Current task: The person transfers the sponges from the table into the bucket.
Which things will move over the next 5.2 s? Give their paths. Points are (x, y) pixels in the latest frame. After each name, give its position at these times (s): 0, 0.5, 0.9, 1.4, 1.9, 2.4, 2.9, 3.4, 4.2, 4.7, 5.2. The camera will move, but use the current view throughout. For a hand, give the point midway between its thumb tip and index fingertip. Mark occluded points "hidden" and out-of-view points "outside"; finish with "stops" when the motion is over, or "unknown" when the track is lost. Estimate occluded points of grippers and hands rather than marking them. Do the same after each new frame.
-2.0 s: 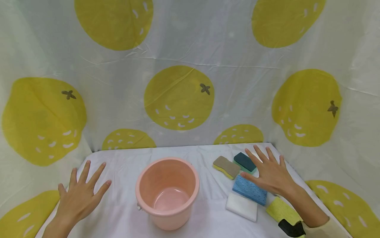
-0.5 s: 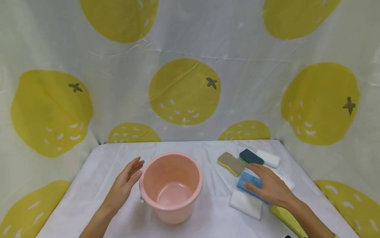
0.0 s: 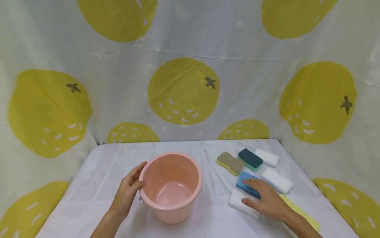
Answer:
white sponge: (244, 204) (244, 204) (244, 204) (244, 194) (236, 179) (226, 167) (206, 154) (187, 156) (170, 163) (169, 165) (172, 194)
right hand: (246, 191) (245, 199) (246, 205) (244, 193) (237, 179) (227, 167) (207, 157) (188, 158) (172, 165) (170, 169) (174, 165)

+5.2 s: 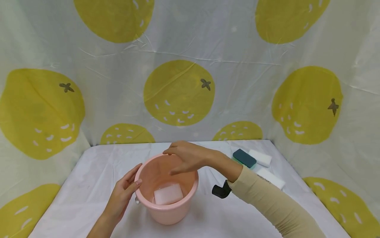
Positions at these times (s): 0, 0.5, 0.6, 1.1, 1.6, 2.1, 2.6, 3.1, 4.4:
right hand: (170, 165) (181, 162) (184, 162) (195, 159) (207, 159) (222, 161) (237, 166) (251, 174) (275, 204)

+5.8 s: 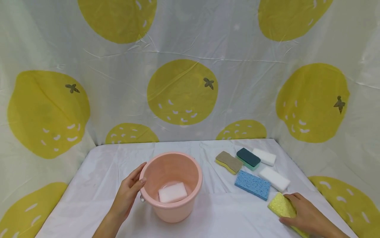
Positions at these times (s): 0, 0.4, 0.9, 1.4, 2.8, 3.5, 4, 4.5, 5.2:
yellow sponge: (291, 214) (287, 209) (274, 193) (261, 183) (220, 158) (191, 158) (177, 160) (174, 164) (173, 193)
right hand: (287, 209) (282, 202) (268, 189) (255, 180) (213, 156) (185, 158) (171, 162) (168, 165) (171, 163)

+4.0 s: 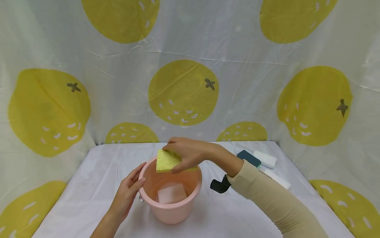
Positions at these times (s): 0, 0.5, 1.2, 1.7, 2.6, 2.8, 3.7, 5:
yellow sponge: (176, 161) (173, 165) (172, 195) stops
right hand: (171, 162) (167, 166) (170, 164) (180, 162) (201, 159) (205, 159) (223, 162) (249, 177)

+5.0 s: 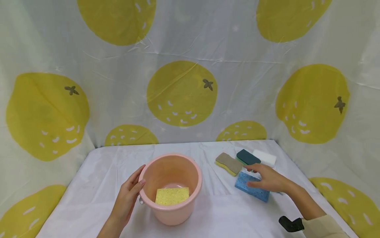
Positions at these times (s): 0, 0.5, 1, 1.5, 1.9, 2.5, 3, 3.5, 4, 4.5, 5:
blue sponge: (252, 187) (253, 186) (252, 187) (253, 184) (250, 180) (243, 174) (236, 169) (228, 161) (212, 157) (197, 156) (179, 163)
right hand: (250, 176) (255, 187) (255, 187) (256, 184) (253, 180) (244, 174) (238, 169) (229, 161) (213, 157) (197, 158) (180, 164)

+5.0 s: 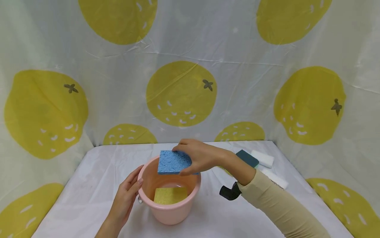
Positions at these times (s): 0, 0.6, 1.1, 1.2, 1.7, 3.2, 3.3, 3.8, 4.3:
blue sponge: (178, 163) (171, 167) (174, 186) stops
right hand: (179, 163) (173, 168) (174, 166) (175, 165) (183, 163) (225, 156) (229, 156) (244, 161) (254, 165)

